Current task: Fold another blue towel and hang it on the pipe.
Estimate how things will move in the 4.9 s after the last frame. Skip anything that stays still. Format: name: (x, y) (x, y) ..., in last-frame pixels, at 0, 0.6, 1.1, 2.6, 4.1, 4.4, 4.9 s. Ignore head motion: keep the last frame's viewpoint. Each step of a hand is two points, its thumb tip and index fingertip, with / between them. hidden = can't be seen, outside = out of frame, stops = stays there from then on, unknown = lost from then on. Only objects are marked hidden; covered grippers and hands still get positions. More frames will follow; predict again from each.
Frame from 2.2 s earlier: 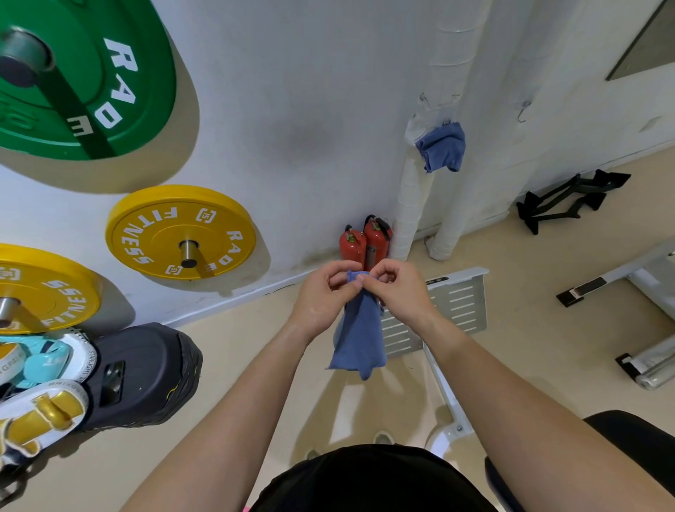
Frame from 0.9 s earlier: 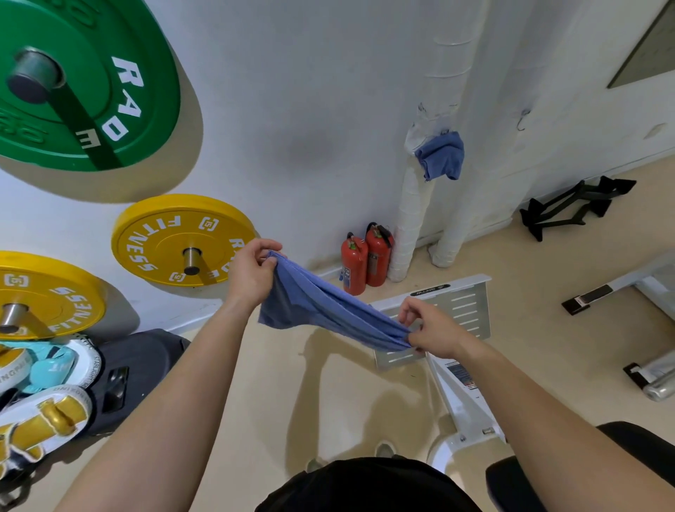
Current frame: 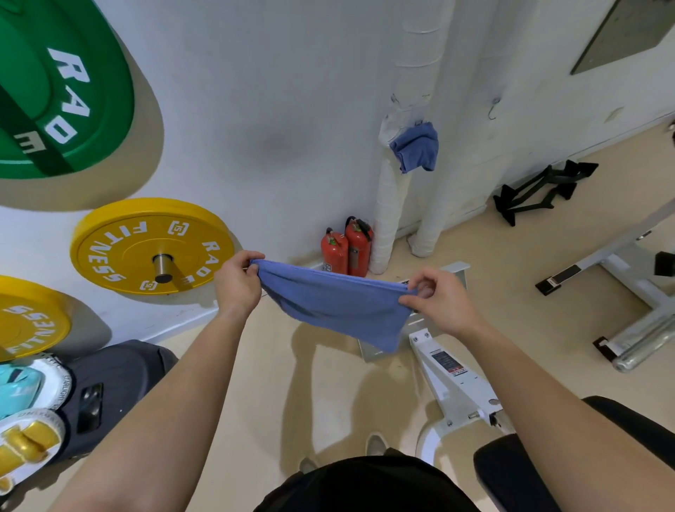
blue towel: (337, 303) (346, 290) (362, 329) (327, 323) (331, 287) (335, 292) (341, 306)
left hand: (250, 266)/(261, 259) (260, 265)/(268, 260) (357, 300)/(357, 295) (319, 290)/(313, 270) (261, 279)/(265, 283) (265, 284)/(261, 299) (289, 291)/(294, 291)
right hand: (403, 302)/(410, 294) (423, 264)/(424, 254) (363, 299)/(363, 300) (374, 295)/(358, 271) (387, 239)/(403, 246) (396, 234)/(404, 240) (391, 267)/(392, 265)

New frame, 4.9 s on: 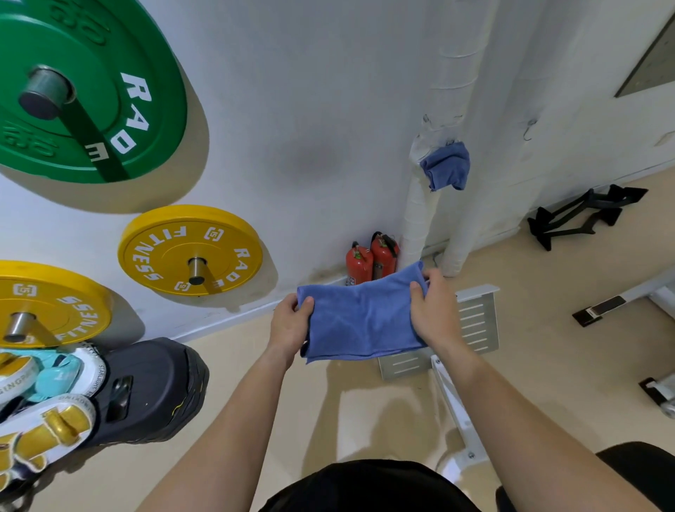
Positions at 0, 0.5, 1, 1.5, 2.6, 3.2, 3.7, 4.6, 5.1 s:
blue towel: (363, 318) (370, 333) (399, 330) (446, 297) (544, 139) (553, 117) (542, 132) (549, 131) (543, 133)
left hand: (312, 299)/(317, 300) (361, 303)/(371, 307) (380, 321)/(393, 305) (410, 289)/(402, 287) (520, 134)/(513, 140) (524, 121)/(515, 119) (516, 140)/(507, 139) (518, 131)/(515, 131) (530, 153)/(514, 135)
right hand: (415, 282)/(416, 280) (375, 314)/(377, 308) (384, 317)/(394, 306) (457, 279)/(452, 272) (565, 132)/(566, 135) (553, 121)/(556, 123) (542, 131)/(546, 125) (541, 130)/(540, 129) (538, 151)/(532, 135)

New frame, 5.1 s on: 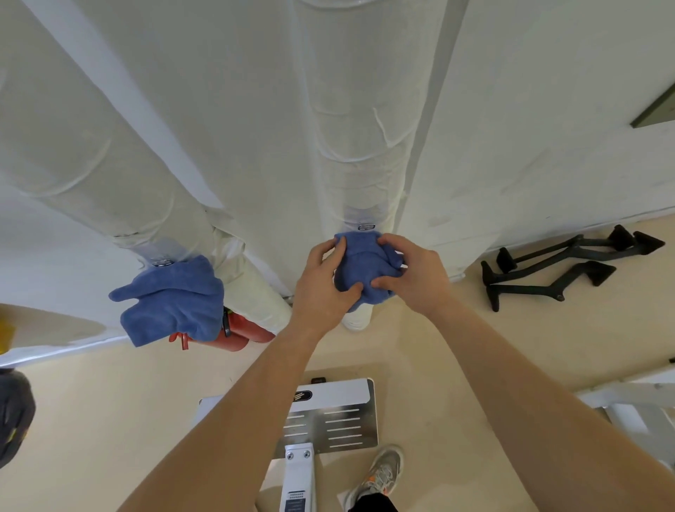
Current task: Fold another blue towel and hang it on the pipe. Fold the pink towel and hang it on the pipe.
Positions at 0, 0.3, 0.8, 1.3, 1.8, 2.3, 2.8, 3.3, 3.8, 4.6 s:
left hand: (359, 283)/(342, 237) (350, 270)/(341, 244) (341, 263)/(349, 247) (346, 274)/(346, 247) (296, 281)/(284, 240) outside outside outside outside outside
right hand: (374, 283)/(377, 243) (378, 271)/(379, 255) (377, 270)/(377, 251) (374, 277)/(375, 256) (355, 271)/(353, 274) (10, 405)/(30, 367) outside outside outside outside

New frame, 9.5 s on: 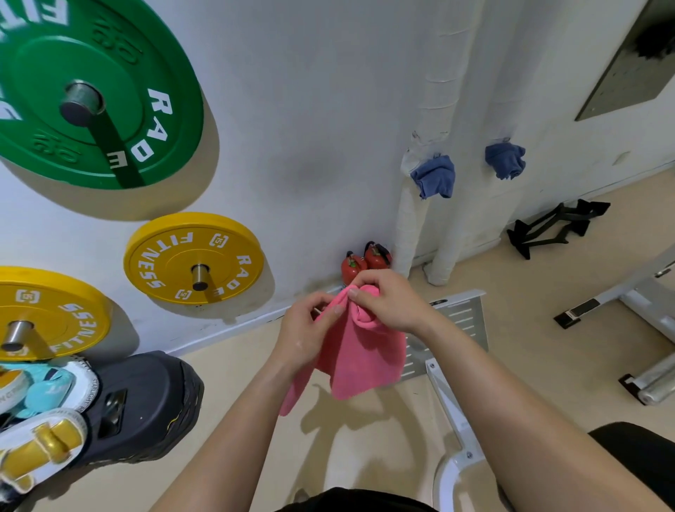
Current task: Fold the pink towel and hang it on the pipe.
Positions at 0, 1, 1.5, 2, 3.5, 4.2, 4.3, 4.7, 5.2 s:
pink towel: (356, 348) (362, 314) (346, 364) (357, 390) (354, 375) (353, 345) (351, 344) (364, 343) (349, 350)
left hand: (344, 302)/(348, 308) (248, 339)/(256, 338) (326, 322)/(327, 321) (345, 346)/(344, 348) (340, 355)/(344, 347) (276, 380)/(277, 373) (270, 376)/(274, 367) (266, 382)/(278, 374) (267, 383)/(281, 383)
right hand: (349, 291)/(350, 299) (447, 247)/(442, 255) (370, 323)/(368, 322) (355, 352)/(358, 355) (342, 339)/(332, 340) (394, 283)/(388, 286) (397, 289)/(392, 291) (394, 298)/(388, 299) (397, 296)/(391, 298)

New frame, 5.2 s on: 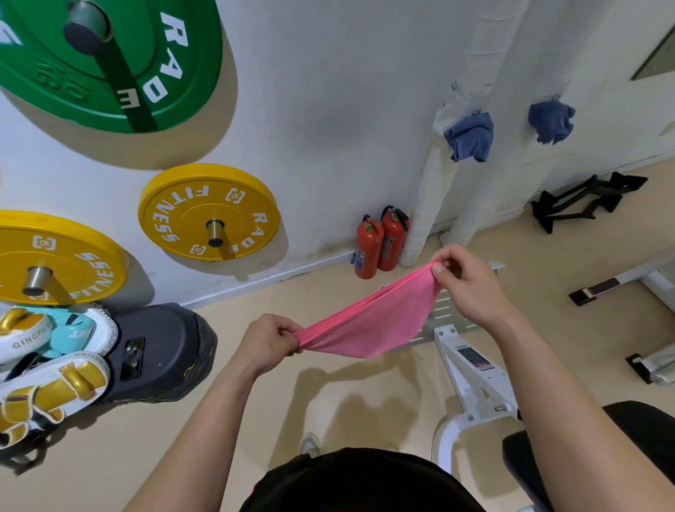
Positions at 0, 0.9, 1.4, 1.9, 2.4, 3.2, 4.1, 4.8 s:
pink towel: (380, 319) (362, 324) (370, 313) (365, 323) (358, 342) (367, 326) (327, 320) (364, 261)
left hand: (292, 346)/(306, 347) (290, 314)/(293, 318) (345, 295)/(339, 304) (366, 306)/(360, 306) (356, 315)/(361, 308) (323, 330)/(327, 314) (343, 289)/(336, 255) (329, 332)/(320, 335)
right hand: (436, 266)/(430, 267) (436, 287)/(432, 290) (407, 294)/(408, 297) (371, 312)/(372, 313) (363, 314)/(362, 311) (383, 301)/(379, 296) (346, 295)/(353, 282) (392, 180)/(395, 179)

